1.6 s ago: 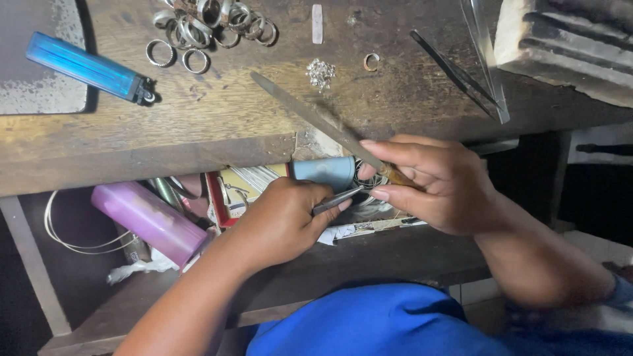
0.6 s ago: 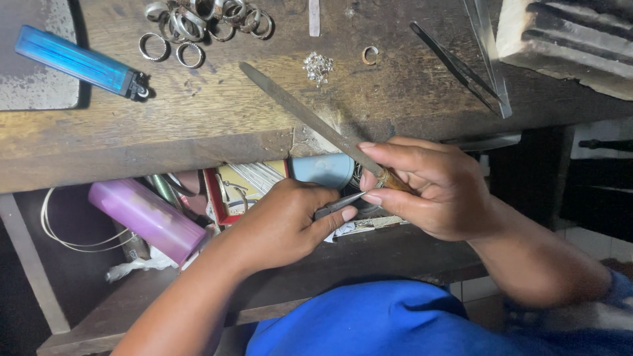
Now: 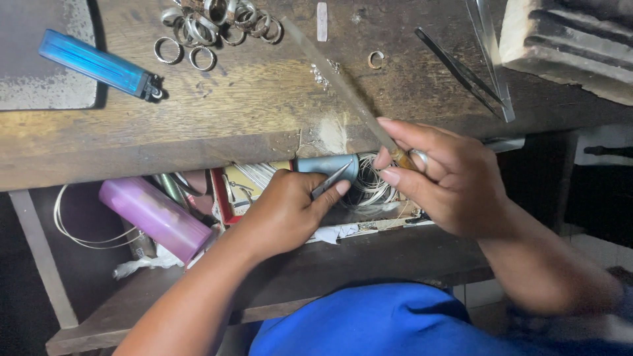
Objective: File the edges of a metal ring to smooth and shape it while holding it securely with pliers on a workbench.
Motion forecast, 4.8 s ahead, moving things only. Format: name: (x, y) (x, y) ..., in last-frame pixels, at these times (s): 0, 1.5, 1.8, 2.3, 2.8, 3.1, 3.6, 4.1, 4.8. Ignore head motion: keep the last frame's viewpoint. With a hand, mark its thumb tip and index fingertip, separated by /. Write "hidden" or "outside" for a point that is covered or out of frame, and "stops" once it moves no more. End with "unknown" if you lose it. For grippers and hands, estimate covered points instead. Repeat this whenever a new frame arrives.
metal file with wooden handle: (360, 109) (354, 119) (346, 142) (345, 145) (347, 153) (341, 155) (340, 149) (340, 147) (404, 130)
needle-nose pliers: (325, 184) (331, 196) (336, 208) (338, 208) (339, 212) (336, 213) (336, 210) (338, 208) (329, 179)
left hand: (345, 187)/(308, 212) (347, 201)/(341, 205) (353, 214)/(335, 219) (358, 214)/(335, 225) (361, 220)/(332, 234) (358, 221)/(333, 231) (356, 216)/(342, 224) (362, 215)/(327, 232) (350, 183)/(311, 206)
right hand: (385, 172)/(385, 121) (385, 182)/(385, 131) (376, 196)/(373, 147) (375, 200)/(374, 153) (375, 202)/(375, 159) (371, 203)/(374, 160) (369, 201)/(373, 154) (373, 196)/(374, 153) (441, 185)/(430, 141)

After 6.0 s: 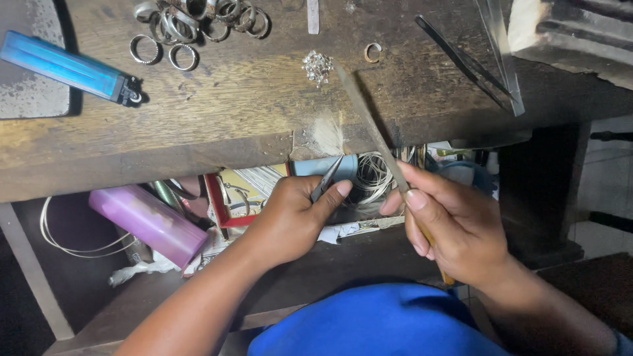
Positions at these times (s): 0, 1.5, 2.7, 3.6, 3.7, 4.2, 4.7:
metal file with wooden handle: (393, 168) (376, 134) (377, 139) (412, 181) (415, 185) (402, 187) (404, 186)
needle-nose pliers: (323, 182) (343, 212) (344, 216) (328, 176) stops
left hand: (348, 186)/(318, 212) (365, 225)/(334, 239) (368, 226)/(340, 241) (347, 178)/(314, 208) stops
right hand: (417, 199)/(405, 162) (383, 205)/(397, 147) (385, 206)/(398, 150) (433, 203)/(414, 170) (437, 207)/(418, 174) (424, 205)/(399, 174) (431, 204)/(403, 175)

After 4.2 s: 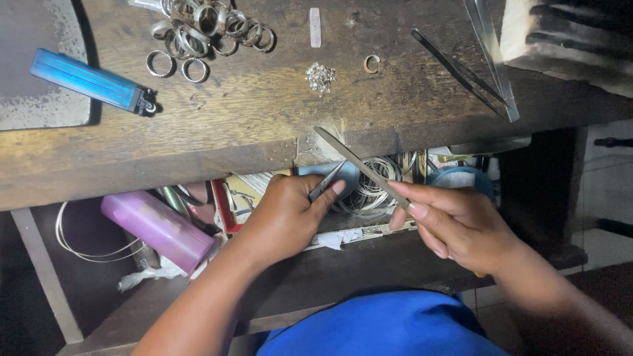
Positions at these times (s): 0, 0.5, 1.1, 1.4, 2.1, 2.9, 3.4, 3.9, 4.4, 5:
metal file with wooden handle: (394, 194) (396, 192) (396, 192) (367, 130) (350, 160) (366, 135) (422, 109) (446, 98) (454, 94) (453, 94)
needle-nose pliers: (323, 184) (323, 185) (323, 188) (325, 197) (335, 212) (343, 214) (348, 203) (337, 204) (339, 206) (343, 206)
left hand: (341, 186)/(310, 215) (342, 188)/(306, 213) (343, 189)/(308, 216) (344, 199)/(309, 223) (340, 219)/(330, 227) (367, 223)/(332, 238) (376, 207)/(340, 231) (364, 207)/(329, 227) (367, 207)/(334, 229) (369, 210)/(336, 230)
right hand: (415, 211)/(391, 181) (422, 209)/(395, 182) (422, 210)/(394, 183) (414, 172)/(390, 129) (375, 212)/(380, 164) (386, 196)/(391, 143) (420, 162)/(425, 90) (430, 141)/(446, 66) (436, 135)/(451, 59) (441, 136)/(450, 62)

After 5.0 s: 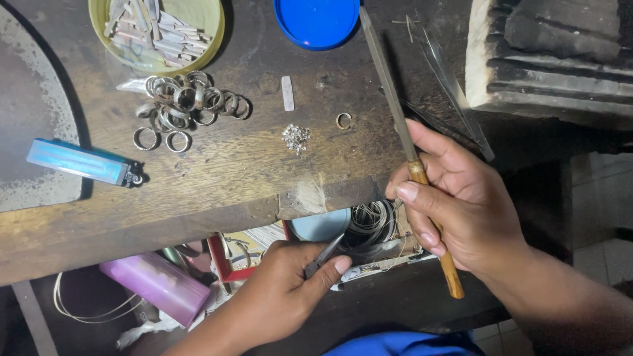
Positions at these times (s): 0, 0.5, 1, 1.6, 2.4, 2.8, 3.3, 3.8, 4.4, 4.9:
metal file with wooden handle: (409, 150) (417, 141) (418, 141) (420, 137) (302, 85) (247, 95) (232, 100) (236, 113) (247, 103) (254, 116)
needle-nose pliers: (320, 258) (320, 258) (323, 258) (326, 260) (329, 268) stops
left hand: (346, 262)/(314, 283) (345, 260)/(313, 282) (348, 261)/(317, 285) (350, 263)/(317, 286) (348, 271)/(329, 293) (346, 276)/(329, 295) stops
right hand: (402, 191)/(405, 120) (405, 178)/(414, 112) (398, 182)/(414, 112) (414, 172)/(414, 111) (348, 152)/(335, 82) (306, 142)/(276, 82) (303, 137)/(254, 74) (315, 138)/(253, 88) (325, 129)/(265, 77) (331, 141)/(278, 89)

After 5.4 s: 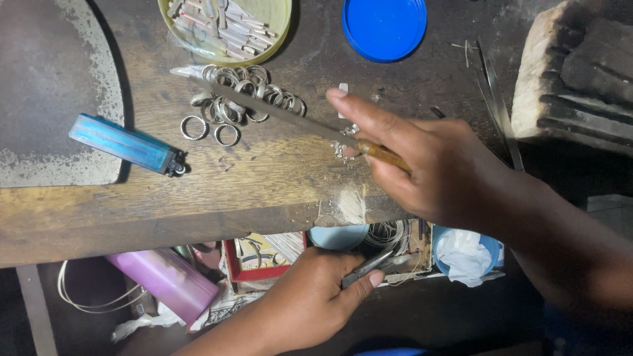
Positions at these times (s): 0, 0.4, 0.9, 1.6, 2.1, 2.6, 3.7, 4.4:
metal file with wooden handle: (313, 126) (324, 100) (323, 98) (302, 122) (312, 125) (311, 116) (325, 99) (308, 146)
right hand: (380, 157)/(345, 100) (385, 137)/(365, 77) (390, 137)/(363, 78) (371, 154)/(329, 102) (375, 154)/(344, 101) (376, 150)/(346, 97) (395, 141)/(360, 82) (377, 170)/(324, 125)

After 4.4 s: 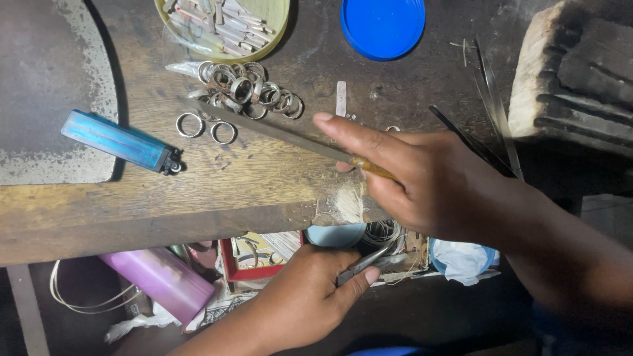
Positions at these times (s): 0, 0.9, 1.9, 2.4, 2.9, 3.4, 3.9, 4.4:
metal file with wooden handle: (309, 144) (337, 78) (401, 100) (442, 196) (434, 201) (428, 198) (428, 194) (423, 193)
needle-nose pliers: (356, 268) (355, 269) (355, 271) (371, 266) (369, 258) (367, 253) (366, 253) (374, 265)
left hand: (377, 271)/(356, 288) (376, 274)/(355, 292) (382, 278)/(363, 291) (394, 275)/(366, 289) (382, 267)/(356, 274) (367, 269)/(353, 262) (366, 267)/(349, 271) (396, 273)/(371, 290)
right hand: (377, 168)/(325, 123) (386, 121)/(361, 66) (409, 184)/(415, 96) (434, 229)/(419, 153) (425, 243)/(416, 160) (419, 243)/(412, 164) (418, 239)/(417, 163) (424, 249)/(415, 171)

